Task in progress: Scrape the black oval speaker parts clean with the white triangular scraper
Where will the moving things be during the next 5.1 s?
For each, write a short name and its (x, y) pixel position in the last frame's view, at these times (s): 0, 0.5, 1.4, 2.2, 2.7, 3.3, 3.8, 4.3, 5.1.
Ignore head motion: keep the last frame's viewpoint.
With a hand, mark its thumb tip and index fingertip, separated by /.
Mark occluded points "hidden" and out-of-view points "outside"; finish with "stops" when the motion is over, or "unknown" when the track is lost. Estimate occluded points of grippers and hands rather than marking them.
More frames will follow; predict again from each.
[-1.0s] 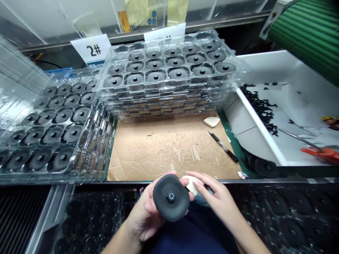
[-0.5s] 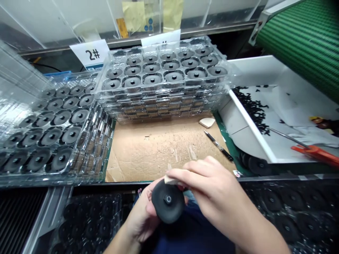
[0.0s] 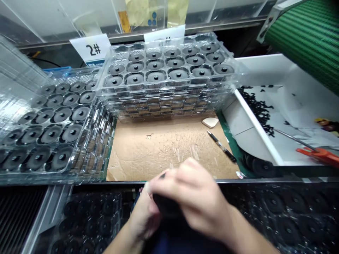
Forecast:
black oval speaker part: (166, 193) (159, 183) (160, 186) (166, 197) (170, 209) (158, 184) (156, 185) (156, 185) (162, 187)
white triangular scraper: (179, 176) (180, 171) (171, 178) (188, 172) (183, 166) (175, 159) (159, 170) (164, 201) (195, 173)
right hand: (175, 186)/(158, 183) (182, 172)/(175, 166) (190, 186)/(173, 178) (193, 170)/(187, 163) (172, 191)/(158, 192) (177, 160)/(167, 159) (172, 173)/(162, 160) (170, 195)/(156, 193) (195, 172)/(188, 168)

